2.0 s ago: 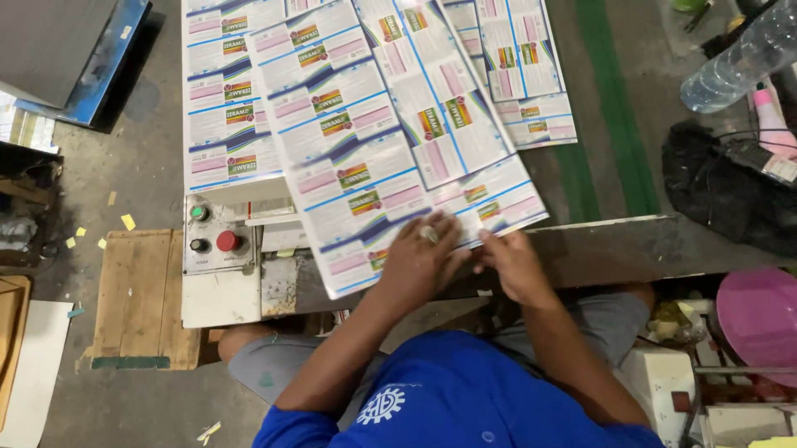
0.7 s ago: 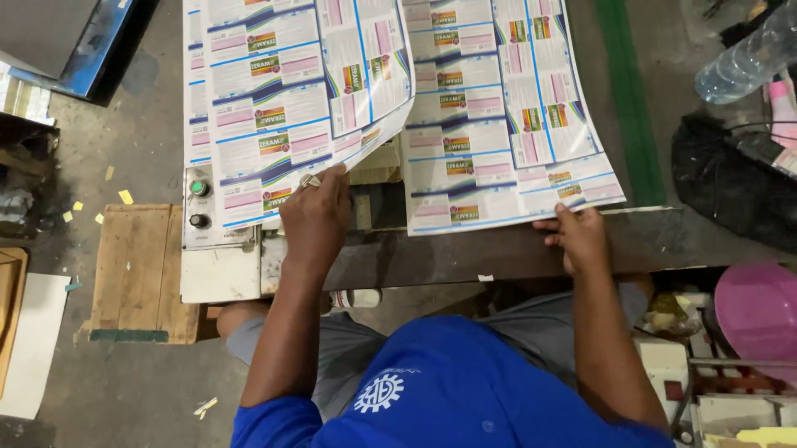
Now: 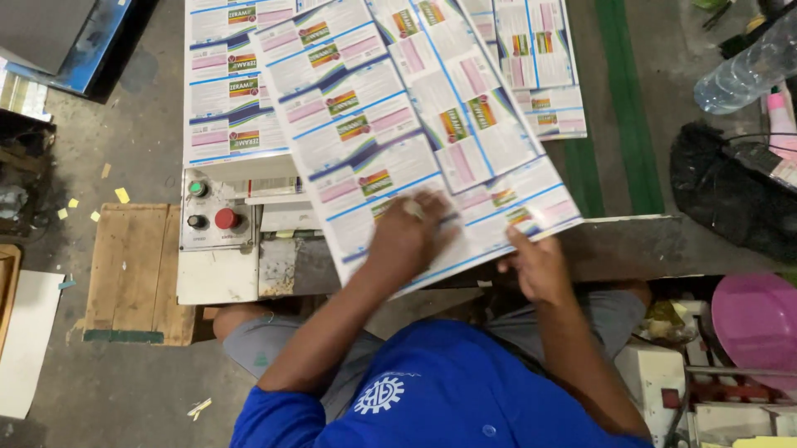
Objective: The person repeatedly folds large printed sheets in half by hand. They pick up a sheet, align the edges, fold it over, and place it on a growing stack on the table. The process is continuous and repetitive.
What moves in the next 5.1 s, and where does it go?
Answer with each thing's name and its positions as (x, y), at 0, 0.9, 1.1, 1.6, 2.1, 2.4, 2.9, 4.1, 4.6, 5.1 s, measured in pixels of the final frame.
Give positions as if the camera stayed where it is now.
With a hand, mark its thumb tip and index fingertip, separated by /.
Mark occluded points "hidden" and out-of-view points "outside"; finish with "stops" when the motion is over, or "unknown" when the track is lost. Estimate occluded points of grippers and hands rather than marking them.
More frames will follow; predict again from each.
printed label sheet: (408, 131) (519, 162) (512, 139) (526, 69) (526, 69) (526, 69) (526, 69) hidden hidden hidden
printed label sheet: (230, 75) (289, 73) (307, 85) (340, 114) (424, 150) (496, 154) (511, 163) (544, 55) (544, 55) hidden
printed label sheet: hidden hidden hidden (219, 75) (219, 75) (219, 75) (287, 77) (439, 140) (530, 154) (511, 134)
printed label sheet: hidden hidden hidden hidden hidden hidden hidden (248, 72) (294, 70) (310, 95)
left hand: (449, 229)/(441, 204) (317, 147)/(316, 141) (339, 171)/(337, 164) (395, 217)/(395, 202) (406, 203)/(400, 180) (347, 164)/(313, 119) (311, 145)/(313, 140) (399, 190)/(392, 163) (332, 155)/(328, 133) (348, 172)/(348, 165)
right hand: (511, 231)/(507, 219) (586, 270)/(585, 263) (567, 243)/(566, 236) (539, 232)/(539, 214) (531, 234)/(527, 224) (588, 251)/(586, 241) (586, 267)/(582, 263) (544, 236)/(539, 229) (601, 269)/(601, 261) (561, 243)/(554, 238)

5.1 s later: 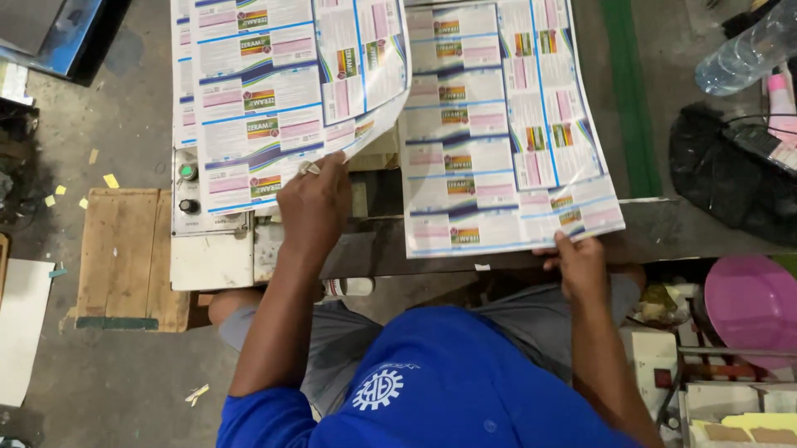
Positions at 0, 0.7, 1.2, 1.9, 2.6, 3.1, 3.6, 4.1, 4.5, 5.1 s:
printed label sheet: (508, 124) (548, 44) (548, 44) (548, 44) hidden hidden hidden hidden hidden hidden
printed label sheet: (299, 85) (370, 117) (480, 144) (509, 140) (549, 51) (549, 51) (549, 51) hidden hidden hidden
printed label sheet: hidden (202, 66) (202, 66) (301, 80) (355, 110) (475, 138) (539, 153) (495, 107) (507, 51) (507, 51)
printed label sheet: hidden hidden hidden hidden (197, 74) (197, 74) (280, 60) (294, 87) (309, 94) (429, 136)
left hand: (340, 165)/(340, 157) (458, 237)/(458, 216) (341, 147)/(310, 112) (326, 158)/(325, 158) (437, 226)/(439, 205) (346, 153)/(344, 131) (301, 144)/(300, 133) (330, 167)/(328, 162) (375, 202)/(375, 183) (378, 177)/(374, 157)
right hand: (557, 234)/(551, 228) (478, 230)/(471, 217) (581, 240)/(578, 233) (570, 248)/(567, 242) (497, 231)/(492, 214) (570, 232)/(566, 225) (597, 260)/(595, 255) (549, 215)/(543, 212) (542, 219)/(542, 202) (546, 222)/(542, 215)

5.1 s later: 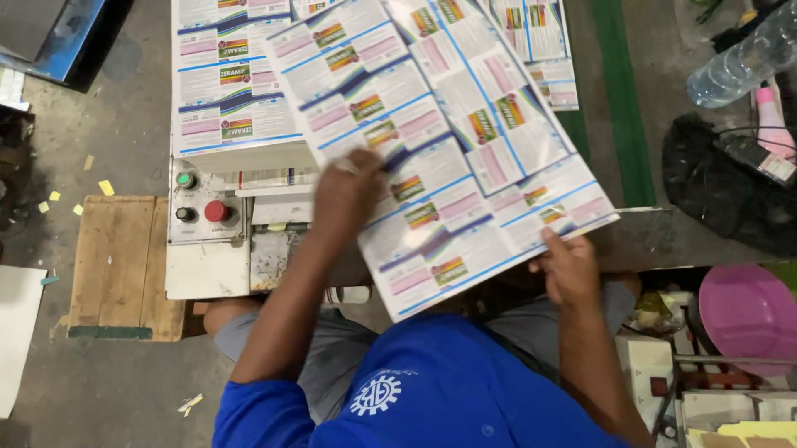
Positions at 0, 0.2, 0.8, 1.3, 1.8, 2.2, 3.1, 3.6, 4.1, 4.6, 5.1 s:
printed label sheet: (436, 143) (487, 141) (507, 165) (500, 85) (543, 46) (543, 46) hidden hidden hidden hidden hidden
printed label sheet: (234, 68) (234, 68) (295, 72) (312, 89) (385, 125) (465, 148) (504, 115) (536, 62) (536, 62) (536, 62) hidden
printed label sheet: hidden hidden hidden hidden (232, 62) (232, 62) (309, 85) (348, 111) (431, 146) (515, 161) (503, 128)
printed label sheet: hidden hidden hidden hidden hidden hidden hidden (223, 73) (223, 73) (223, 73) (309, 82)
left hand: (381, 182)/(377, 163) (336, 156)/(320, 127) (309, 147)/(310, 143) (342, 183)/(342, 173) (459, 255)/(461, 232) (350, 154)/(343, 132) (335, 169)/(335, 159) (413, 225)/(415, 207) (396, 189)/(394, 167) (324, 146)/(314, 123) (329, 165)/(327, 164)
right hand: (545, 230)/(541, 224) (581, 244)/(578, 238) (573, 268)/(570, 264) (550, 200)/(552, 189) (479, 238)/(473, 228) (568, 239)/(565, 233) (549, 217)/(544, 211) (504, 234)/(500, 216) (540, 231)/(535, 224) (596, 265)/(593, 260) (554, 229)/(550, 223)

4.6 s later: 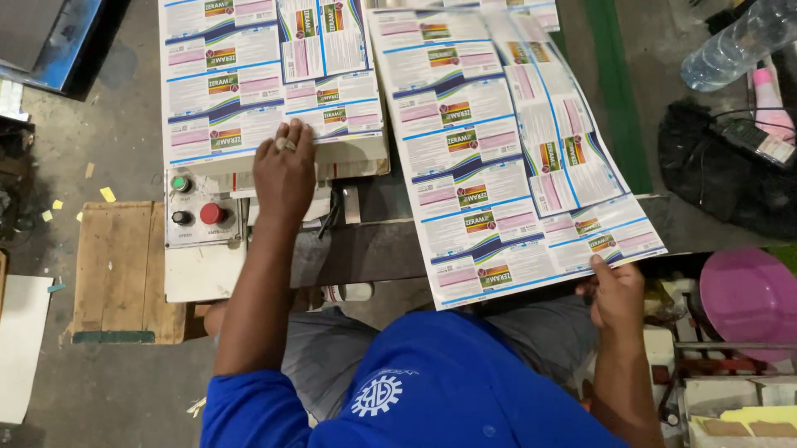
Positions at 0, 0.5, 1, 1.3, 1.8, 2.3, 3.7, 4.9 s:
printed label sheet: (504, 156) (491, 123) (508, 45) (508, 45) (508, 45) (508, 45) hidden hidden
printed label sheet: (269, 60) (285, 87) (321, 99) (364, 125) (473, 139) (497, 145) (537, 21) hidden
printed label sheet: hidden hidden (177, 63) (177, 63) (177, 63) (269, 73) (456, 137) (494, 70)
printed label sheet: hidden hidden hidden hidden hidden hidden (237, 60) (305, 99)
left hand: (314, 148)/(303, 125) (317, 167)/(315, 166) (386, 217)/(386, 203) (455, 246)/(453, 224) (329, 151)/(295, 112) (302, 156)/(299, 153) (335, 152)/(310, 117) (366, 209)/(366, 190)
right hand: (594, 256)/(591, 251) (550, 221)/(546, 216) (514, 220)/(511, 203) (480, 220)/(470, 216) (581, 237)/(577, 232) (575, 247)/(573, 242) (572, 233)/(569, 226) (525, 210)/(528, 192)

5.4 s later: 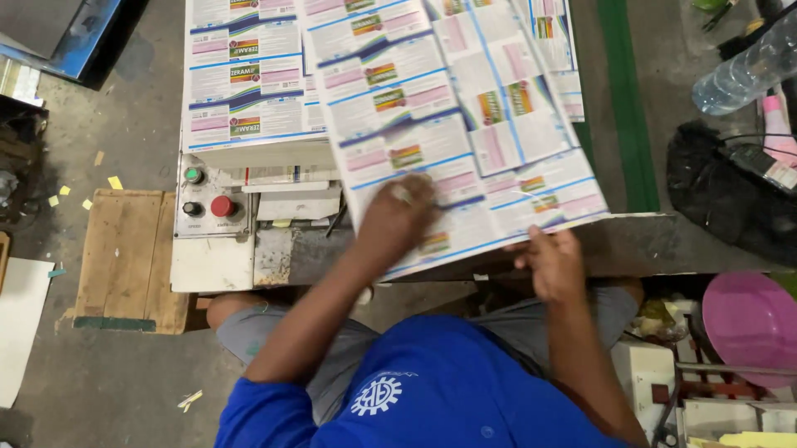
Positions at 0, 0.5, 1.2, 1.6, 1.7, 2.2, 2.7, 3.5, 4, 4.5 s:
printed label sheet: (448, 122) (538, 136) (503, 100) (529, 58) (529, 58) (529, 58) (529, 58) hidden hidden hidden
printed label sheet: (252, 60) (252, 60) (297, 81) (335, 96) (359, 105) (453, 132) (533, 148) (530, 52) stops
printed label sheet: hidden hidden hidden (204, 72) (204, 72) (204, 72) (293, 60) (327, 87) (402, 116) (514, 152)
left hand: (418, 208)/(419, 179) (320, 146)/(307, 120) (327, 168)/(328, 160) (400, 215)/(403, 196) (430, 231)/(434, 208) (364, 164)/(361, 141) (318, 144)/(314, 125) (365, 207)/(366, 190) (438, 225)/(437, 200) (338, 160)/(313, 121)
right hand: (531, 228)/(525, 220) (594, 261)/(589, 255) (549, 208)/(545, 205) (515, 227)/(512, 209) (494, 232)/(487, 216) (555, 234)/(549, 229) (599, 267)/(594, 260) (540, 216)/(540, 201) (506, 222)/(499, 216) (599, 257)/(594, 250)

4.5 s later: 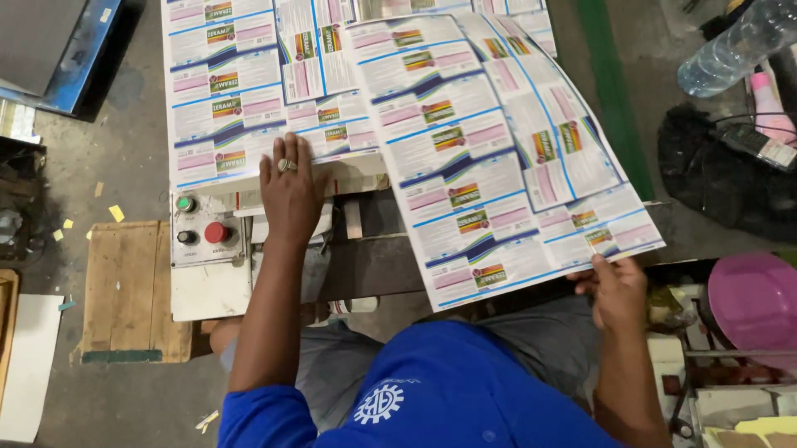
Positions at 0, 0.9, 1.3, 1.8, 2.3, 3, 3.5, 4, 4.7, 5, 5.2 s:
printed label sheet: (496, 159) (478, 84) (516, 55) (516, 55) (516, 55) hidden hidden hidden hidden hidden hidden
printed label sheet: (264, 75) (282, 102) (344, 136) (451, 153) (511, 155) (483, 76) (483, 76) (483, 76) hidden hidden hidden
printed label sheet: hidden hidden (198, 94) (198, 94) (261, 77) (250, 120) (348, 141) (459, 152) (491, 150) (479, 85) (475, 51)
printed label sheet: hidden hidden hidden hidden hidden (184, 93) (184, 93) (184, 93) (267, 92) (283, 108) (281, 110)
left hand: (327, 175)/(299, 138) (319, 194)/(317, 186) (433, 241)/(435, 219) (350, 174)/(345, 152) (301, 154)/(299, 138) (343, 206)/(343, 195) (449, 260)/(447, 239) (325, 152)/(312, 132) (307, 163)/(306, 160) (324, 201)/(323, 191) (328, 216)/(329, 202)
right hand: (596, 255)/(590, 248) (543, 194)/(548, 182) (480, 237)/(472, 221) (566, 236)/(562, 231) (595, 260)/(590, 254) (542, 204)/(546, 188) (479, 229)/(471, 228) (580, 240)/(575, 235) (576, 245)/(571, 240) (546, 166)/(541, 160) (541, 148)/(541, 139)

